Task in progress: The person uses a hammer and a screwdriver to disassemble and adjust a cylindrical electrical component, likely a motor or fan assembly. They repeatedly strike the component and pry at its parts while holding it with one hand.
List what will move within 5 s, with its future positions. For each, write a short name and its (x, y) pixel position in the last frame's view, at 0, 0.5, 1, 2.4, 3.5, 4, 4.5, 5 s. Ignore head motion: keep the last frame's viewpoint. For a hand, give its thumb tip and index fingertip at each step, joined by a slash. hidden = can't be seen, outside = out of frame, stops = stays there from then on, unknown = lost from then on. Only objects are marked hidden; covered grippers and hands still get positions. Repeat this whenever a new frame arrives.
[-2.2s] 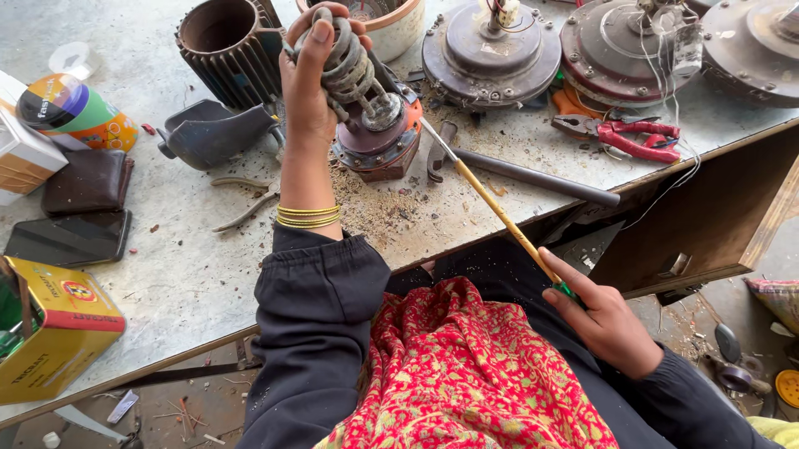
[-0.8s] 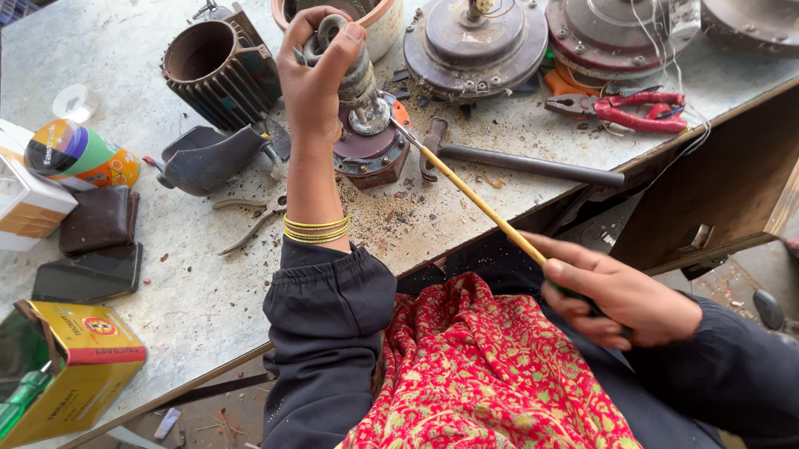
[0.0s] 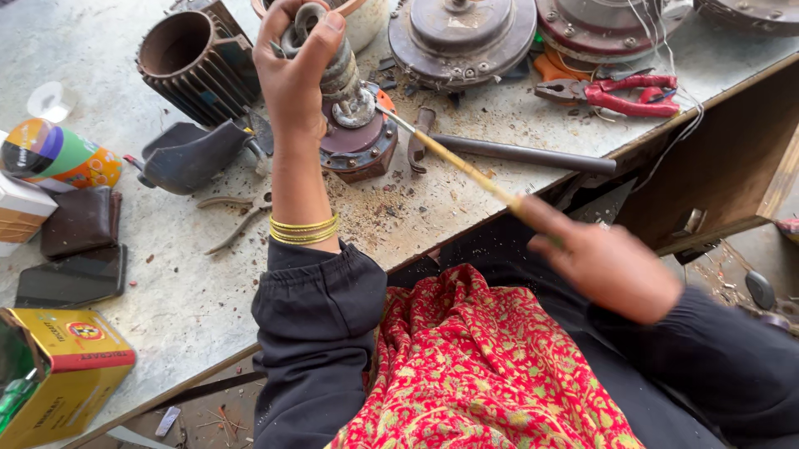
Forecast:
coiled heating element with orange-rimmed flange: (345, 87) (344, 92) (354, 102) (352, 102) (309, 90) (348, 109) (360, 105) (360, 104)
long yellow screwdriver with green handle: (497, 191) (470, 225) (510, 163) (524, 206) (464, 220) (496, 217) (512, 211) (512, 212)
left hand: (332, 27)/(325, 21) (328, 36)/(321, 20) (327, 55)/(319, 35) (312, 36)/(327, 44) (210, 50)/(258, 39) (301, 54)/(313, 65) (342, 51)/(344, 51) (339, 51)/(343, 41)
right hand: (529, 249)/(512, 191) (491, 260)/(475, 227) (523, 225)/(506, 196) (576, 261)/(548, 204) (503, 280)/(497, 240) (538, 277)/(529, 234) (559, 268)/(543, 220) (563, 271)/(543, 220)

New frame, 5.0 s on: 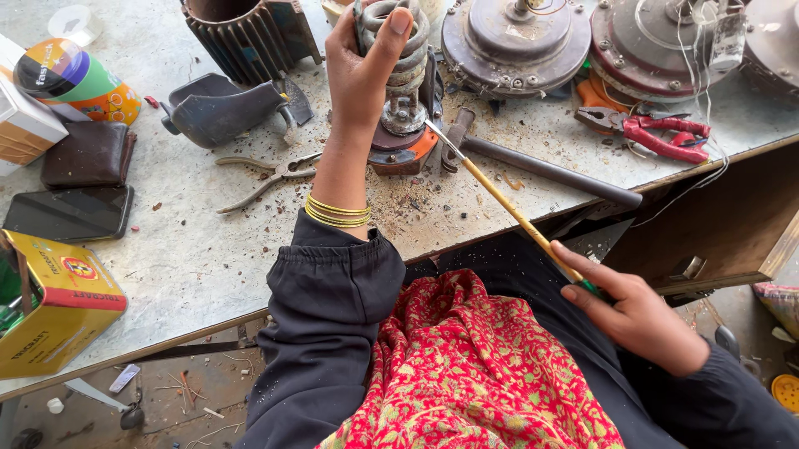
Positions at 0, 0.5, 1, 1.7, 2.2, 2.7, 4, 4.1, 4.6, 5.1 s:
long yellow screwdriver with green handle: (527, 227) (546, 211) (585, 164) (539, 181) (527, 187) (565, 141) (542, 203) (541, 200) (541, 198) (537, 193)
left hand: (399, 27)/(400, 18) (406, 27)/(411, 16) (403, 12)/(402, 36) (404, 20)/(411, 5) (396, 7)/(404, 19) (418, 36)/(419, 29) (396, 2)/outside (401, 4)/outside (416, 14)/(412, 2) (417, 16)/(419, 14)
right hand: (566, 294)/(556, 242) (587, 275)/(572, 217) (667, 216)/(618, 169) (610, 235)/(565, 188) (582, 239)/(552, 187) (690, 160)/(613, 140) (582, 257)/(564, 200) (580, 255)/(561, 198) (580, 258)/(561, 200) (598, 254)/(559, 194)

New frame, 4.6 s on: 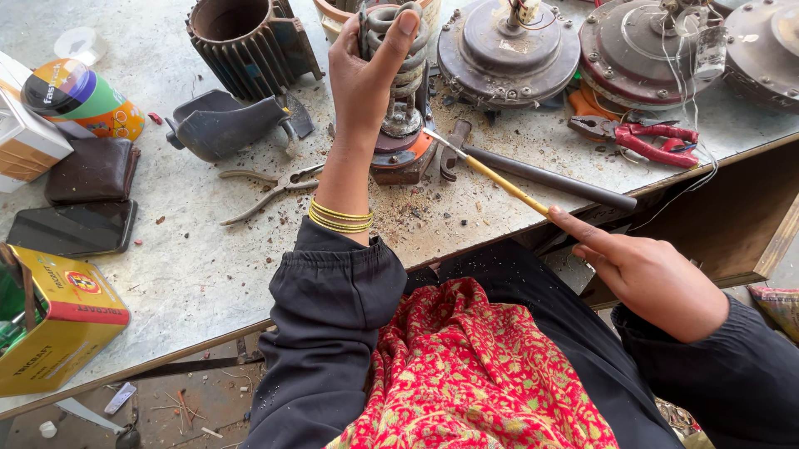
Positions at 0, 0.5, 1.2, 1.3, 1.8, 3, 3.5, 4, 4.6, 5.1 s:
coiled heating element with orange-rimmed flange: (402, 92) (402, 93) (397, 92) (398, 90) (399, 94) (382, 81) (395, 89) (392, 84) (388, 82) (365, 78)
long yellow screwdriver with green handle: (532, 202) (527, 197) (486, 223) (488, 224) (480, 232) (518, 203) (545, 200) (518, 205) (481, 221) (472, 212)
left hand: (405, 30)/(402, 19) (406, 32)/(408, 30) (387, 34)/(385, 16) (384, 34)/(383, 13) (369, 34)/(376, 33) (345, 19)/outside (393, 22)/outside (388, 10)/outside (367, 8)/outside (315, 12)/(318, 13)
right hand: (571, 259)/(551, 203) (588, 254)/(548, 198) (517, 276)/(506, 233) (517, 279)/(507, 237) (500, 288)/(493, 247) (556, 263)/(538, 207) (614, 263)/(566, 198) (550, 262)/(531, 206) (504, 275)/(497, 234) (486, 270)/(484, 225)

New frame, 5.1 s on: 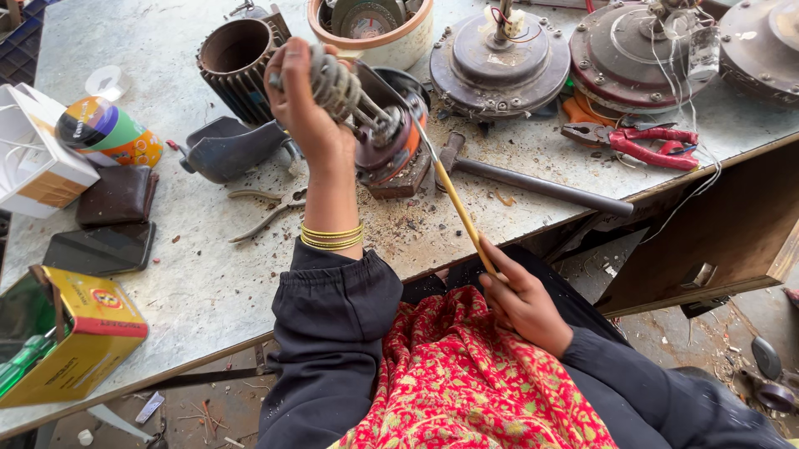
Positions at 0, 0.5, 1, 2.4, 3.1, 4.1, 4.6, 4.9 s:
coiled heating element with orange-rimmed flange: (356, 107) (377, 114) (387, 122) (399, 122) (396, 121) (389, 122) (382, 122) (371, 123)
long yellow screwdriver with green handle: (469, 227) (512, 223) (528, 236) (528, 223) (500, 239) (484, 248) (493, 254) (491, 242)
left hand: (306, 52)/(311, 51) (345, 52)/(340, 43) (372, 66)/(365, 51) (405, 61)/(381, 58) (399, 65)/(383, 61) (382, 69)/(367, 58) (367, 62)/(354, 59) (354, 62)/(346, 59)
right hand: (485, 284)/(482, 239) (532, 277)/(525, 229) (565, 288)/(549, 236) (574, 277)/(540, 216) (536, 286)/(523, 250) (508, 305)/(502, 267) (511, 305)/(505, 266) (512, 303)/(509, 265)

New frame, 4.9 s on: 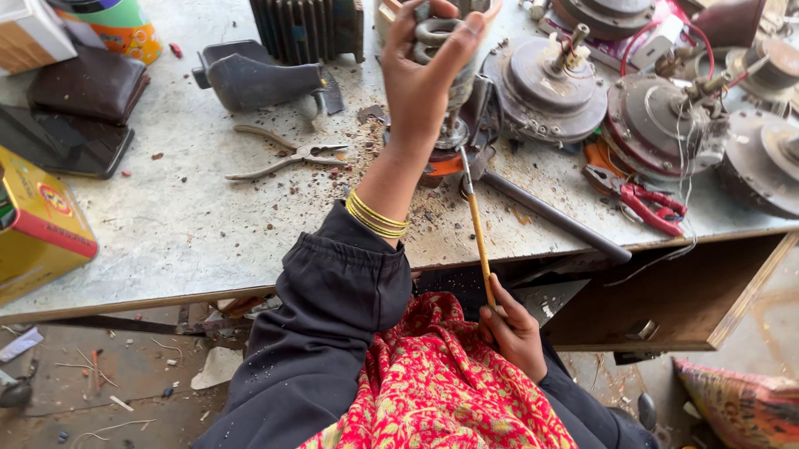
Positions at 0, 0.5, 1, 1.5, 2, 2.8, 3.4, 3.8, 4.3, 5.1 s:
coiled heating element with orange-rimmed flange: (453, 97) (445, 101) (443, 96) (455, 97) (471, 108) (421, 68) (419, 85) (448, 90) (456, 86) (469, 91)
long yellow screwdriver with green handle: (482, 252) (501, 252) (470, 263) (523, 246) (550, 243) (473, 236) (524, 241) (516, 259) (517, 269) (546, 270)
left hand: (470, 30)/(455, 23) (477, 40)/(461, 25) (450, 20)/(440, 24) (471, 36)/(454, 25) (510, 55)/(486, 37) outside/(387, 3) (362, 6)/(366, 8) (443, 30)/(418, 20) (482, 35)/(448, 18) (504, 50)/(480, 31)
right hand: (485, 314)/(492, 278) (507, 309)/(513, 269) (476, 311)/(482, 283) (537, 305)/(539, 265) (587, 301)/(576, 258) (482, 301)/(487, 267) (544, 300)/(546, 258) (531, 307)/(526, 262) (529, 305)/(516, 262) (565, 286)/(528, 247)

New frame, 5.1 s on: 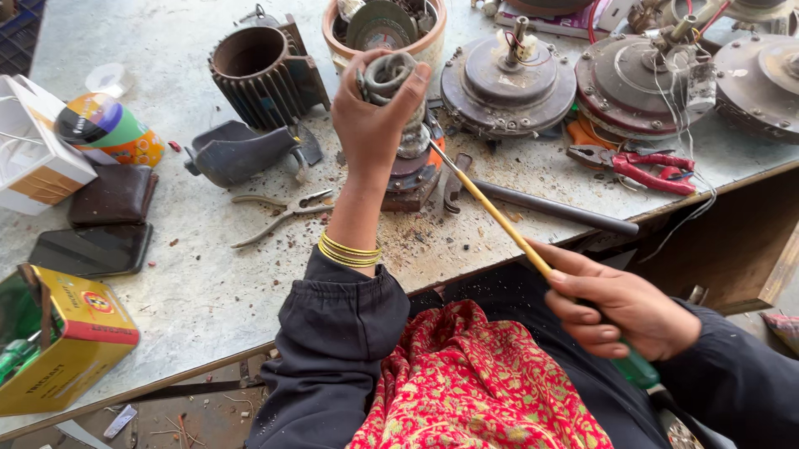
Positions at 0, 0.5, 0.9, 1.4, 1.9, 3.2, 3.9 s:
long yellow screwdriver with green handle: (539, 263) (510, 210) (504, 254) (493, 231) (445, 268) (467, 244) (511, 213)
left hand: (422, 73)/(400, 61) (421, 79)/(396, 59) (415, 75)/(394, 59) (420, 78)/(395, 56) (409, 79)/(383, 56) (401, 82)/(383, 59) (429, 85)/(414, 63)
right hand: (558, 276)/(519, 242) (546, 259)/(529, 205) (515, 272)/(493, 233) (507, 268)/(492, 224) (445, 298)/(441, 256) (474, 281)/(468, 239) (547, 262)/(530, 221)

